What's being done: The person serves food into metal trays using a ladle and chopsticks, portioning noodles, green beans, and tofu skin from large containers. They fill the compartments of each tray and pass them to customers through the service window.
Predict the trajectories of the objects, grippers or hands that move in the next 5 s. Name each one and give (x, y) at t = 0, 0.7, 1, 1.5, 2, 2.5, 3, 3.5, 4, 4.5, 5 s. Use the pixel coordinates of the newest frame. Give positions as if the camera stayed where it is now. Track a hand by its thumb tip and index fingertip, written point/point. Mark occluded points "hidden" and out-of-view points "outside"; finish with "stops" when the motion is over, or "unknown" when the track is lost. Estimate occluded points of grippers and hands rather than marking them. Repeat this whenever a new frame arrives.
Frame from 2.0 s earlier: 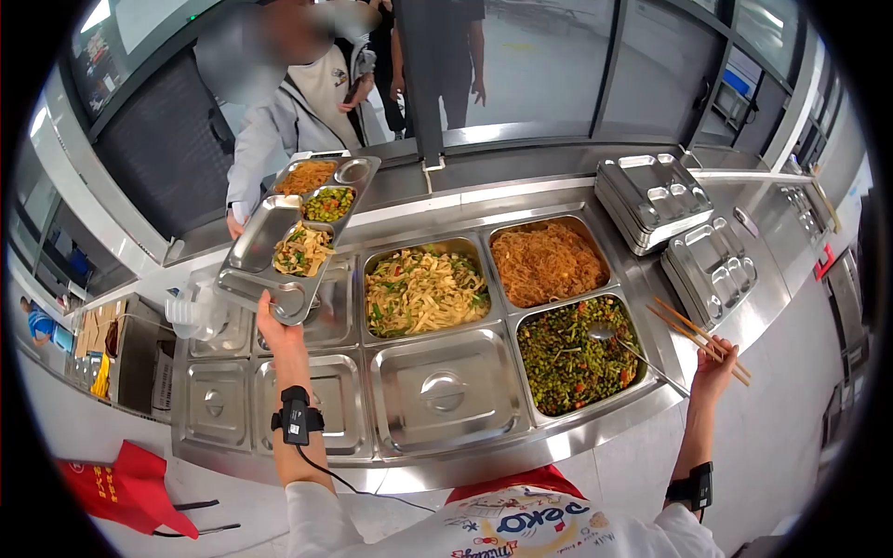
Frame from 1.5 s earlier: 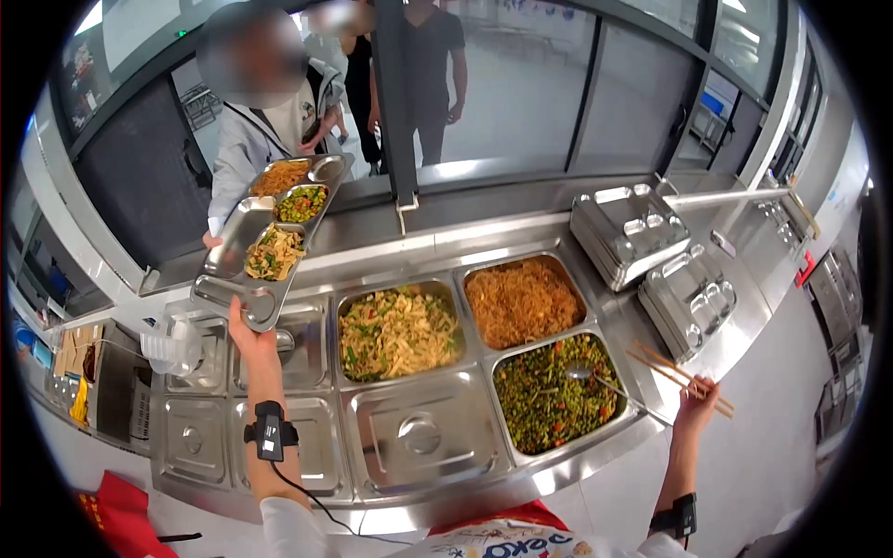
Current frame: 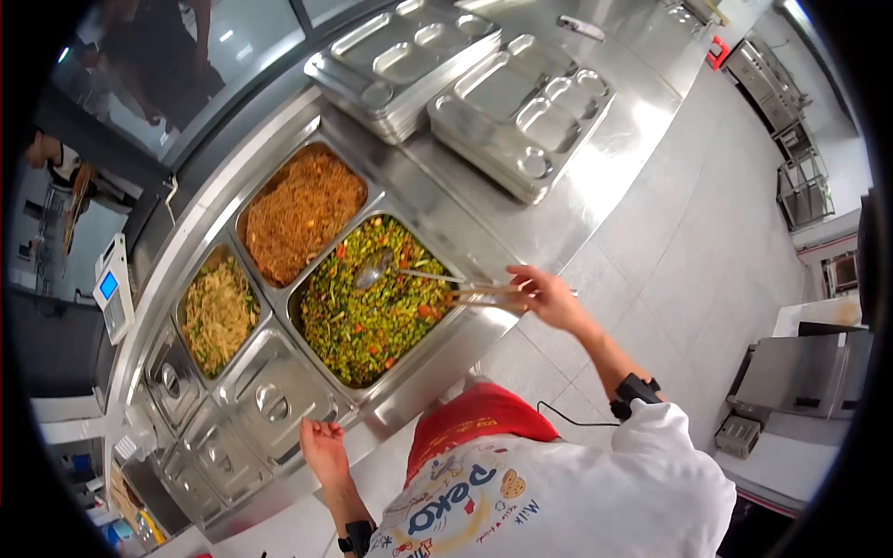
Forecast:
steel compartment tray: (523, 109) (522, 87) (530, 100) (457, 198) (223, 358) (322, 440) (348, 454) (342, 454) (268, 369) (285, 339) (282, 350)
long steel ladle: (426, 276) (426, 276) (426, 276) (426, 276) (440, 277) (447, 265) (457, 386) (476, 387) (487, 384) (448, 399) (367, 411)
left hand: (301, 422)/(315, 431) (299, 428)/(310, 428) (324, 351)/(343, 340) (398, 294)/(394, 276) (242, 488)/(239, 469) (321, 530)/(323, 522) (335, 527)/(337, 521) (332, 530)/(332, 519) (281, 464)/(285, 449) (289, 425)/(298, 407) (277, 438)/(284, 421)
right hand: (522, 296)/(512, 274) (569, 134)/(565, 126) (531, 118)/(544, 109) (524, 294)/(513, 290) (528, 295)/(516, 275) (577, 291)/(547, 270) (485, 405)/(475, 374) (508, 412)/(496, 383) (519, 404)/(504, 387) (517, 434)/(494, 411) (472, 443)/(444, 434)

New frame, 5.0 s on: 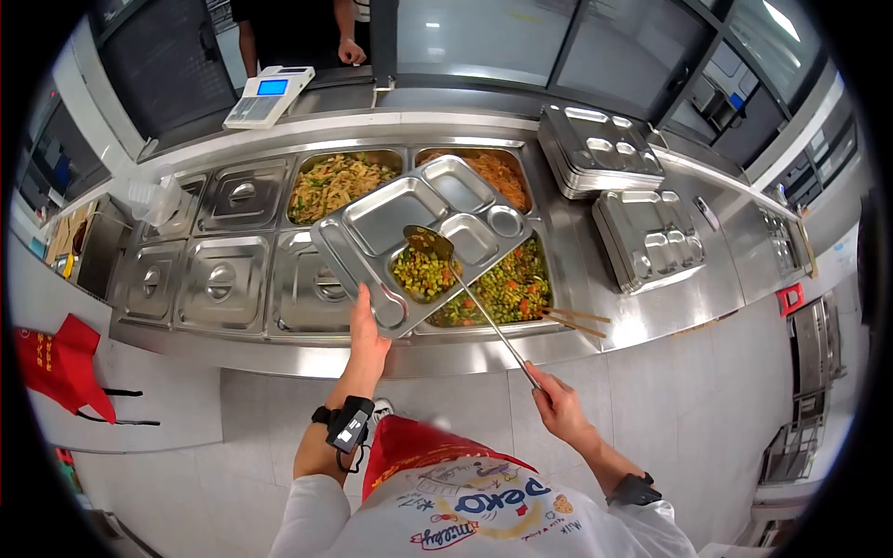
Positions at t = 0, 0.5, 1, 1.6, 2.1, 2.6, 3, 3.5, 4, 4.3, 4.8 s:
steel compartment tray: (420, 241) (314, 280) (282, 260) (279, 252) (276, 240) (291, 197) (299, 208) (314, 225) (354, 240) (360, 246) (368, 240)
long steel ladle: (483, 312) (419, 203) (403, 212) (403, 219) (408, 204) (378, 243) (390, 245) (515, 294) (499, 319) stops
pair of long wooden chopsticks: (578, 321) (578, 321) (578, 321) (578, 321) (578, 321) (578, 321) (578, 321) (578, 321) (575, 321) (568, 290) (531, 159)
left hand: (363, 286)/(379, 282) (250, 335)/(260, 332) (222, 311)/(233, 309) (221, 305)/(232, 305) (224, 294)/(234, 293) (249, 245)/(259, 244) (249, 254)/(259, 254) (248, 272)/(265, 268) (296, 310)/(308, 305) (299, 314)/(309, 306) (301, 296)/(314, 295)
right hand: (540, 390)/(534, 362) (430, 237)/(428, 213) (378, 203)/(384, 201) (383, 206)/(376, 198) (391, 203)/(385, 190) (370, 279)/(370, 253) (392, 290)/(382, 258) (517, 351)/(519, 328) (568, 331)/(595, 315) (564, 279)/(564, 282) (538, 145)/(532, 148)

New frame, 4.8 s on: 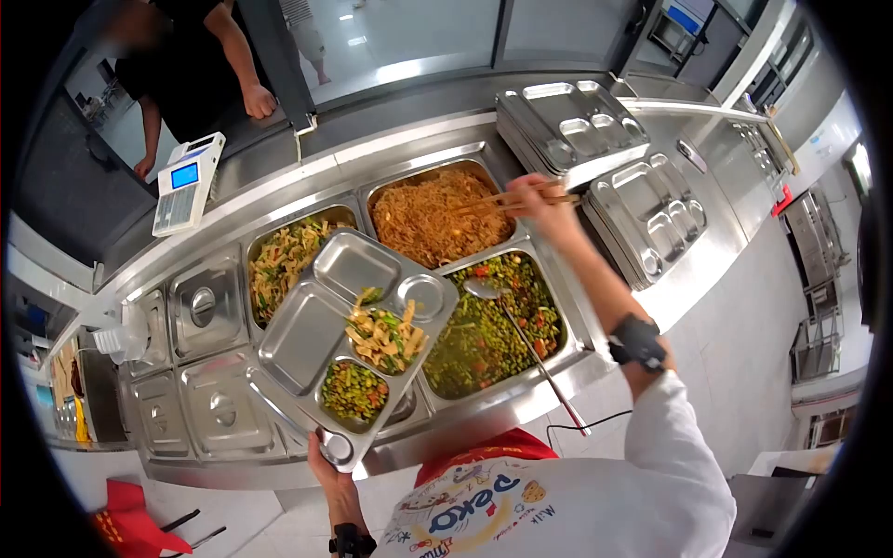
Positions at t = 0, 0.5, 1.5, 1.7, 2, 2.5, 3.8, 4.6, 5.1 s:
steel compartment tray: (352, 343) (359, 334) (349, 322) (343, 321) (338, 321) (333, 320) (334, 325) (327, 329) (324, 330)
pair of long wooden chopsticks: (513, 201) (453, 187) (467, 182) (464, 195) (468, 195) (459, 139) (465, 188) (466, 198) (461, 171)
left hand: (310, 433)/(322, 423) (314, 425)/(326, 417) (301, 413)/(313, 407) (294, 410)/(305, 402) (290, 413)/(301, 405) (283, 402)/(295, 395) (283, 412)/(292, 405) stops
right hand: (519, 184)/(512, 188) (457, 182)/(454, 184) (479, 164)/(473, 182) (481, 178)/(472, 191) (489, 181)/(480, 192) (500, 121)/(487, 133) (481, 172)/(473, 189) (494, 187)/(482, 197) (498, 158)/(483, 168)

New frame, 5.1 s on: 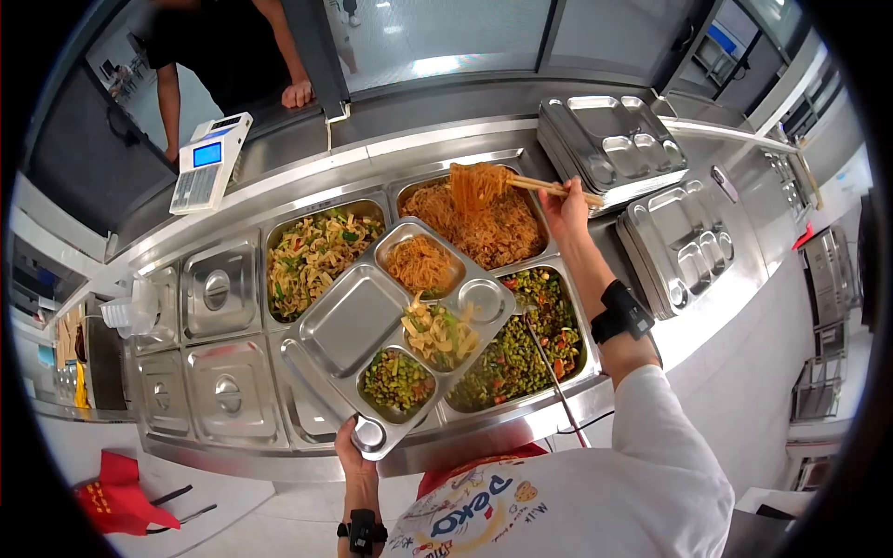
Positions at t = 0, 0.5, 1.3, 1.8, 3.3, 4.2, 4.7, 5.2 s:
steel compartment tray: (398, 332) (400, 327) (390, 340) (388, 338) (356, 354) (306, 339) (198, 251) (221, 114)
pair of long wooden chopsticks: (547, 187) (518, 180) (533, 222) (544, 221) (524, 214) (498, 215) (638, 268) (605, 262)
left hand: (350, 421)/(358, 411) (355, 407)/(363, 399) (349, 433)/(354, 421) (349, 428)/(353, 422) (318, 439)/(321, 433) (283, 424)/(290, 414) (175, 325)/(181, 324) (321, 353)/(323, 343)
right hand: (578, 178)/(566, 187) (522, 161)/(515, 178) (550, 206)/(542, 217) (575, 213)/(564, 221) (528, 208)/(516, 223) (565, 209)/(539, 216) (699, 284)/(686, 284) (643, 259)/(632, 261)

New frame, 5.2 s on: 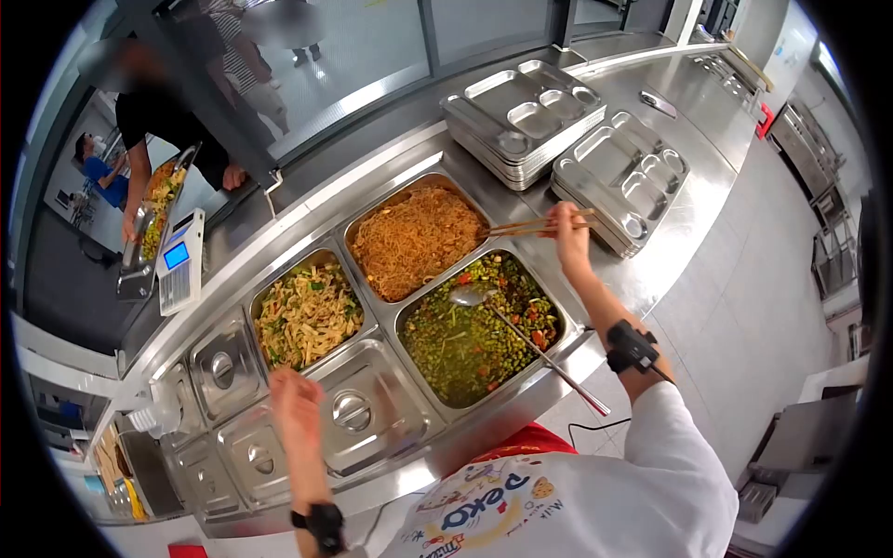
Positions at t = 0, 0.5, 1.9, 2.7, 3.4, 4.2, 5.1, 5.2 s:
steel compartment tray: (622, 177) (622, 177) (635, 169) (552, 293) (436, 486) (467, 474) (425, 382) (436, 371)
long steel ladle: (530, 345) (530, 345) (530, 345) (530, 345) (535, 321) (591, 351) (597, 352) (585, 368)
pair of long wooden chopsticks: (539, 225) (519, 224) (510, 225) stops
left hand: (277, 379)/(278, 371) (347, 430)/(350, 435) (486, 458)/(491, 465) (548, 432)/(543, 410) outside/(431, 550) (464, 549)/(466, 541) (434, 457)/(441, 440) (437, 450)/(444, 433)
right hand: (562, 204)/(553, 212) (546, 231)/(551, 218) (658, 193)/(661, 197) (621, 358)/(610, 341) (603, 375)/(590, 354) (621, 373)/(604, 358) (669, 387)/(649, 374) (657, 402)/(636, 388)

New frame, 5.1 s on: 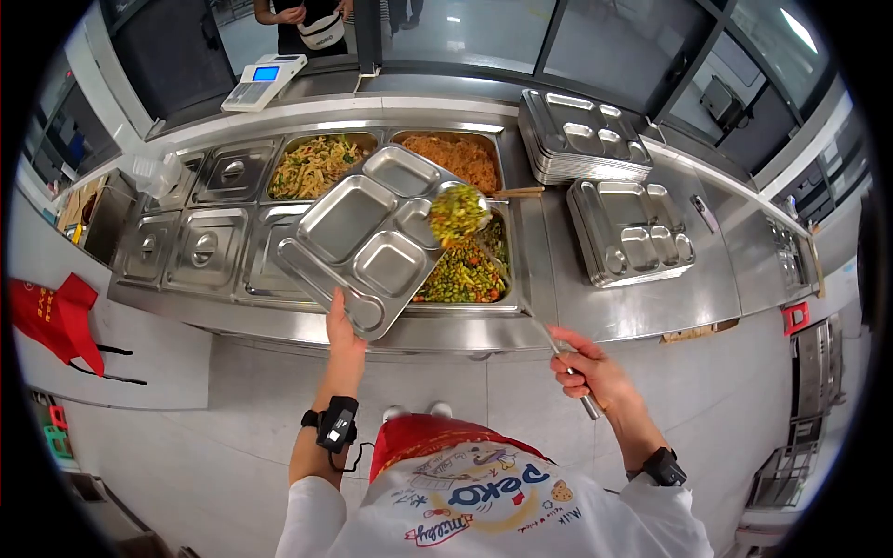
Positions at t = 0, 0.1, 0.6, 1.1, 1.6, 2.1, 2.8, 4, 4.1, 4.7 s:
steel compartment tray: (374, 237) (388, 232) (348, 222) (255, 244) (253, 235) (252, 232) (252, 212) (278, 188) (283, 195) (333, 213)
long steel ladle: (519, 300) (501, 308) (424, 257) (349, 154) (358, 159) (344, 187) (347, 160) (343, 203) (384, 193) (494, 260)
left hand: (333, 290)/(349, 286) (340, 281)/(356, 278) (296, 273)/(310, 269) (204, 293)/(214, 292) (199, 280)/(210, 279) (200, 278)/(210, 278) (207, 260)/(217, 259) (225, 226)/(237, 225) (226, 232)/(238, 231) (271, 261)/(286, 258)
right hand: (564, 356)/(552, 332) (545, 365)/(532, 338) (480, 336)/(472, 308) (366, 182)/(363, 168) (364, 180)/(364, 168) (338, 182)/(342, 179) (353, 172)/(349, 163) (342, 246)/(349, 228) (380, 250)/(388, 229) (523, 311)/(523, 288)

